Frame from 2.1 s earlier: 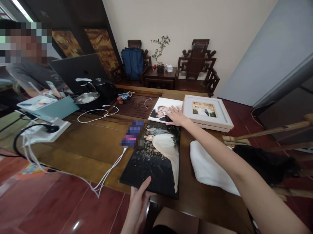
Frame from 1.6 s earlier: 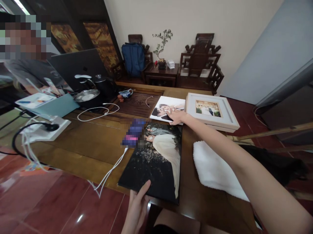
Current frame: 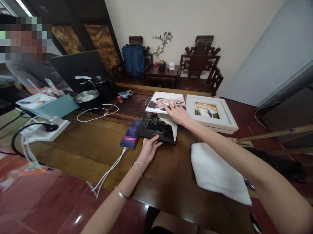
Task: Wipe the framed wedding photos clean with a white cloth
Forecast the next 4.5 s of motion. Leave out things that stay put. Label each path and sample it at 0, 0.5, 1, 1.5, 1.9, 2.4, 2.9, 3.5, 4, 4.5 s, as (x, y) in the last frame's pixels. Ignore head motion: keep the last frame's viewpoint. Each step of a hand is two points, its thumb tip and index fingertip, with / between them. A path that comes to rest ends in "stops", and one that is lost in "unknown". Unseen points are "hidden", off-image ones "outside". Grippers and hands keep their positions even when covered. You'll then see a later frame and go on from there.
black wedding photo panel: (158, 127) (154, 120) hidden hidden hidden hidden hidden hidden hidden hidden
white wedding photo panel: (166, 102) (165, 106) (166, 109) (168, 110) (169, 110) (173, 111) stops
framed wedding photo with golden picture: (208, 110) (208, 110) (208, 110) (208, 110) (208, 110) (208, 111) (206, 110) (209, 114) (164, 158) (185, 177)
white cloth: (218, 173) (218, 173) (218, 173) (218, 173) (218, 173) (218, 173) (218, 173) (218, 173) (229, 174) hidden
left hand: (160, 136)/(155, 133) (166, 120)/(164, 116) (163, 117)/(165, 118) (166, 118)/(166, 122) (166, 117)/(164, 120) (170, 116)/(169, 126) (192, 114)/(189, 114) (176, 114)/(180, 114) (129, 171)/(133, 163) (156, 180)/(156, 176)
right hand: (172, 111)/(164, 105) (168, 115)/(163, 109) (167, 121)/(164, 113) (187, 122)/(185, 115) (204, 129)/(199, 119) (208, 125)/(207, 116) (227, 115)/(228, 117) (289, 150)/(274, 138) (205, 185)/(199, 177) unknown

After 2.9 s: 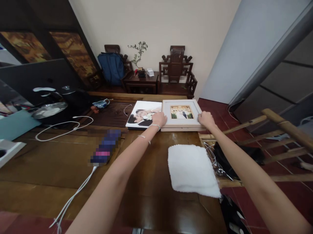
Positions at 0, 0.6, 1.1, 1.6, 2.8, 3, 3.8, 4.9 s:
framed wedding photo with golden picture: (182, 112) (177, 117) (135, 170) (158, 186) (166, 163) stops
white cloth: (192, 169) (192, 169) (199, 168) hidden (195, 158) (195, 158) (160, 136) (196, 141)
left hand: (168, 117)/(166, 117) (143, 120)/(148, 119) (91, 192)/(99, 180) (126, 194)/(128, 189) (141, 168)/(150, 155) (142, 166)/(152, 156) (145, 162)/(152, 154) (141, 163)/(152, 155)
right hand: (199, 115)/(201, 116) (233, 141)/(224, 133) (181, 187)/(175, 179) unknown

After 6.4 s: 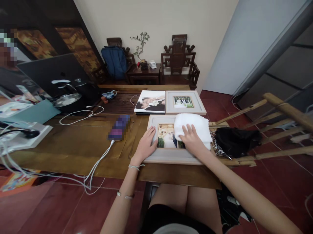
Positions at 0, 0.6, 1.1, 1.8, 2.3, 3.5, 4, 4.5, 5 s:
white cloth: (193, 129) (188, 125) (195, 155) (191, 134) (186, 124) (184, 125) (181, 139) (183, 137) (174, 126)
right hand: (184, 138)/(181, 137) (185, 136)/(177, 132) (190, 169)/(178, 165) (186, 146)/(179, 144) (187, 136)/(175, 134) (182, 136)/(173, 134) (182, 152)/(169, 149) (179, 151)/(170, 148) (173, 137)/(164, 136)

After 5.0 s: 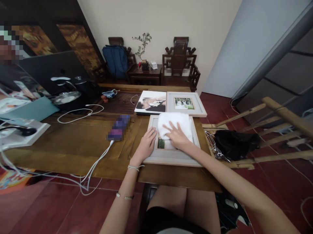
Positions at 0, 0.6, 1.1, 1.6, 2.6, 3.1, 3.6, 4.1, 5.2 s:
white cloth: (175, 127) (177, 150) (166, 116) (202, 122) (212, 153) (174, 149) (197, 124) (199, 150) (182, 149)
right hand: (174, 138)/(164, 137) (174, 165)/(163, 163) (159, 124)/(157, 125) (197, 132)/(190, 133) (205, 163)/(197, 165) (165, 160)/(162, 162) (197, 137)/(187, 133) (190, 164)/(183, 161) (184, 165)/(170, 160)

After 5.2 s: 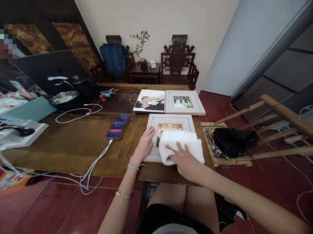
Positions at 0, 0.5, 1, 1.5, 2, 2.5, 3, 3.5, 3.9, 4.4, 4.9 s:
white cloth: (181, 147) (183, 130) (177, 133) (177, 144) (168, 123) (164, 134) (168, 126) (178, 150) (182, 148) (212, 152) (176, 113)
left hand: (150, 138)/(158, 130) (151, 138)/(158, 130) (151, 138)/(158, 130) (153, 135)/(157, 128) (154, 135)/(154, 124) (145, 135)/(145, 121) (150, 133)/(152, 124) (155, 135)/(156, 127) (153, 134)/(157, 128) stops
right hand: (183, 163)/(169, 158) (182, 142)/(173, 141) (178, 145)/(167, 145) (175, 158)/(164, 156) (160, 132)/(157, 132) (154, 147)/(152, 147) (159, 137)/(157, 137) (169, 166)/(165, 165) (171, 162)/(167, 161) (197, 161)/(192, 164) (172, 124)/(168, 124)

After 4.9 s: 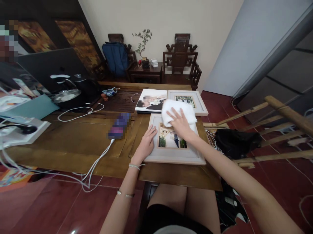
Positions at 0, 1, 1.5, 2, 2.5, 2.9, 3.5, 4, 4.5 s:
white cloth: (179, 113) (206, 142) (199, 130) (190, 120) (194, 151) (185, 128) (191, 157) (184, 116) (185, 155)
right hand: (174, 124)/(170, 124) (204, 156)/(194, 157) (193, 141)/(186, 138) (192, 134)/(182, 131) (189, 165)/(180, 163) (183, 138)/(173, 136) (189, 176)/(175, 169) (181, 127)/(174, 125) (183, 173)/(169, 169)

